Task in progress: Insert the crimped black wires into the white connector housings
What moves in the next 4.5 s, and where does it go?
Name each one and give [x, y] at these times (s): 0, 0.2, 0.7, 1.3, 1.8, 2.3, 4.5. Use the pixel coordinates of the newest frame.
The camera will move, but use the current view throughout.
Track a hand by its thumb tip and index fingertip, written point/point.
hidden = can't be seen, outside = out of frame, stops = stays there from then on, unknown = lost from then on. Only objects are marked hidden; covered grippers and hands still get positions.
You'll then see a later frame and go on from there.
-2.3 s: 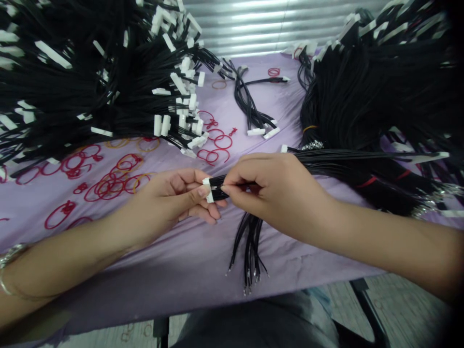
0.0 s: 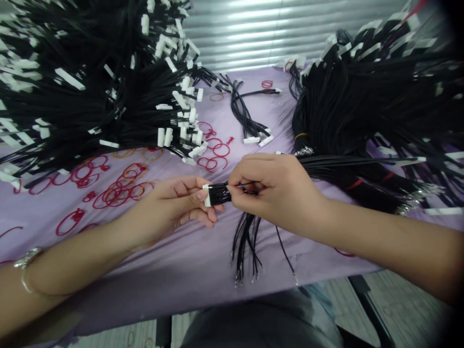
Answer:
black wire harness with white connector: [215, 194] [214, 193] [214, 193] [214, 192] [212, 176] [229, 139] hidden
bunch of short black wires with crimped ends: [246, 235] [246, 235] [246, 236] [244, 235] [253, 198] stops
left hand: [218, 196]/[219, 198] [217, 193]/[218, 198] [216, 192]/[217, 198] [215, 194]/[217, 198] [207, 178]/[204, 172] [219, 226]/[231, 182] [206, 279]/[232, 267]
right hand: [236, 187]/[236, 196] [238, 190]/[237, 199] [237, 192]/[239, 202] [230, 191]/[232, 201] [272, 178]/[255, 152] [282, 150]/[291, 140] outside

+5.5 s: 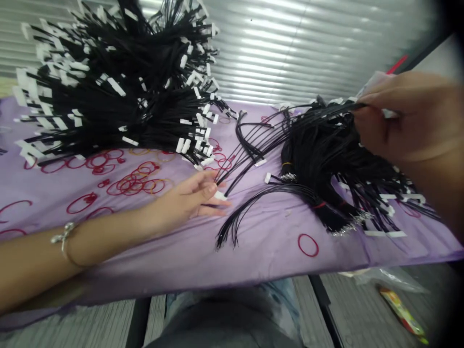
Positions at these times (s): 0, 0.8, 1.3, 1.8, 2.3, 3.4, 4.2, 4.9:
black wire harness with white connector: [250, 162] [220, 176] [221, 179] [222, 180] [223, 194] [224, 201] [222, 203] [220, 186]
bunch of short black wires with crimped ends: [243, 209] [229, 226] [229, 227] [231, 232] [234, 218] [233, 225] stops
left hand: [220, 183]/[219, 177] [204, 175]/[206, 174] [217, 181]/[217, 182] [220, 188]/[222, 180] [224, 197]/[222, 193] [227, 204]/[224, 200] [229, 206]/[224, 203] [219, 187]/[217, 184]
right hand: [353, 106]/[370, 124] [231, 225]/[226, 223] [230, 216]/[224, 220] [230, 220]/[226, 224] [242, 197]/[245, 205] [235, 204]/[237, 211] [229, 202]/[230, 209] [232, 214]/[227, 211]

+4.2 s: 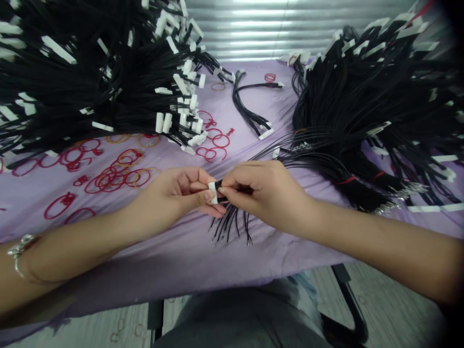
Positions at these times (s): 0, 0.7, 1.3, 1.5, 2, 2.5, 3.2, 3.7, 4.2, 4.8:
black wire harness with white connector: [217, 192] [212, 170] [212, 175] [213, 175] [214, 178] [214, 180] stops
bunch of short black wires with crimped ends: [233, 215] [233, 211] [236, 202] [237, 201] [236, 203] [235, 205] [234, 209] [233, 212] [235, 211] [242, 217]
left hand: [225, 195]/[219, 192] [210, 172]/[208, 169] [216, 179]/[216, 176] [215, 179]/[215, 176] [216, 182]/[216, 179] [216, 182]/[219, 178] [221, 186]/[219, 181] [220, 191]/[219, 186] [219, 184]/[216, 178] [223, 187]/[212, 180]
right hand: [225, 190]/[228, 198] [232, 203]/[226, 200] [246, 182]/[245, 188] [251, 177]/[253, 184] [251, 181]/[251, 189] [239, 185]/[239, 192] [230, 186]/[231, 193] [222, 185]/[224, 194] [224, 185]/[227, 189] [220, 187]/[216, 193]

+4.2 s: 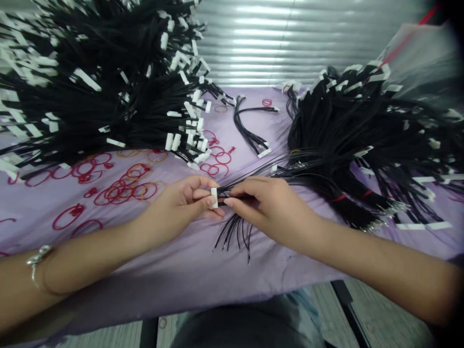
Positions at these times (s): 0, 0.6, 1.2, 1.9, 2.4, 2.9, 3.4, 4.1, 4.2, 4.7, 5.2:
black wire harness with white connector: [218, 197] [219, 198] [220, 194] [216, 184] [216, 186] [219, 193] [221, 196] stops
bunch of short black wires with crimped ends: [237, 224] [244, 231] [239, 218] [235, 234] [237, 218] [237, 201] [238, 202] [237, 202] [238, 202] [234, 204] [231, 207]
left hand: [222, 199]/[220, 193] [226, 202]/[216, 194] [224, 197]/[218, 189] [216, 187]/[212, 176] [219, 190]/[214, 181] [222, 196]/[221, 188] [221, 200]/[222, 192] stops
right hand: [227, 200]/[229, 203] [224, 202]/[219, 207] [238, 188]/[234, 192] [232, 225]/[232, 229] [235, 211]/[238, 219] [249, 201]/[252, 208] [248, 199]/[250, 207] [248, 203]/[248, 210] [248, 202]/[249, 209] [243, 203]/[243, 210] [236, 202]/[236, 210]

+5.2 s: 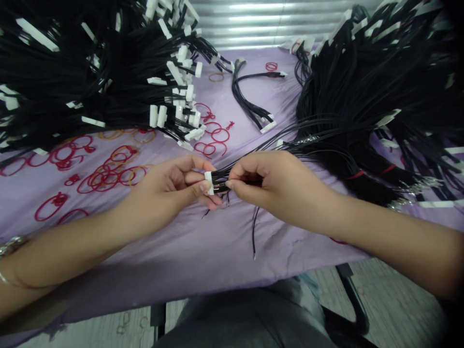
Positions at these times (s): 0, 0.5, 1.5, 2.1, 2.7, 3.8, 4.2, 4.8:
left hand: [217, 184]/[217, 175] [219, 185]/[217, 177] [218, 179]/[214, 170] [221, 182]/[215, 173] [222, 185]/[215, 176] [215, 178]/[213, 165] stops
right hand: [235, 185]/[235, 194] [233, 186]/[233, 197] [233, 183]/[233, 191] [233, 185]/[233, 194] [224, 184]/[229, 196] [230, 174]/[239, 180] [232, 171]/[240, 177] [231, 167]/[242, 178]

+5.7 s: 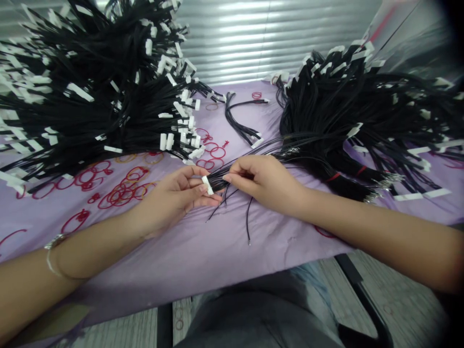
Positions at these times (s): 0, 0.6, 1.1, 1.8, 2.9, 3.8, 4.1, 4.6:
black wire harness with white connector: [215, 183] [208, 162] [209, 162] [212, 185] [217, 193] stops
bunch of short black wires with crimped ends: [228, 191] [236, 184] [233, 193] [228, 195] [231, 193] stops
left hand: [215, 187]/[209, 177] [204, 166]/[202, 154] [207, 174]/[200, 158] [214, 186]/[217, 196] [218, 194]/[231, 191] [219, 198]/[232, 193] [219, 198]/[231, 195] [217, 198]/[228, 191]
right hand: [225, 180]/[232, 187] [238, 171]/[231, 171] [232, 188]/[230, 187] [221, 190]/[227, 194] [226, 182]/[235, 189] [226, 184]/[234, 190] [229, 187]/[233, 192] [229, 187]/[233, 189]

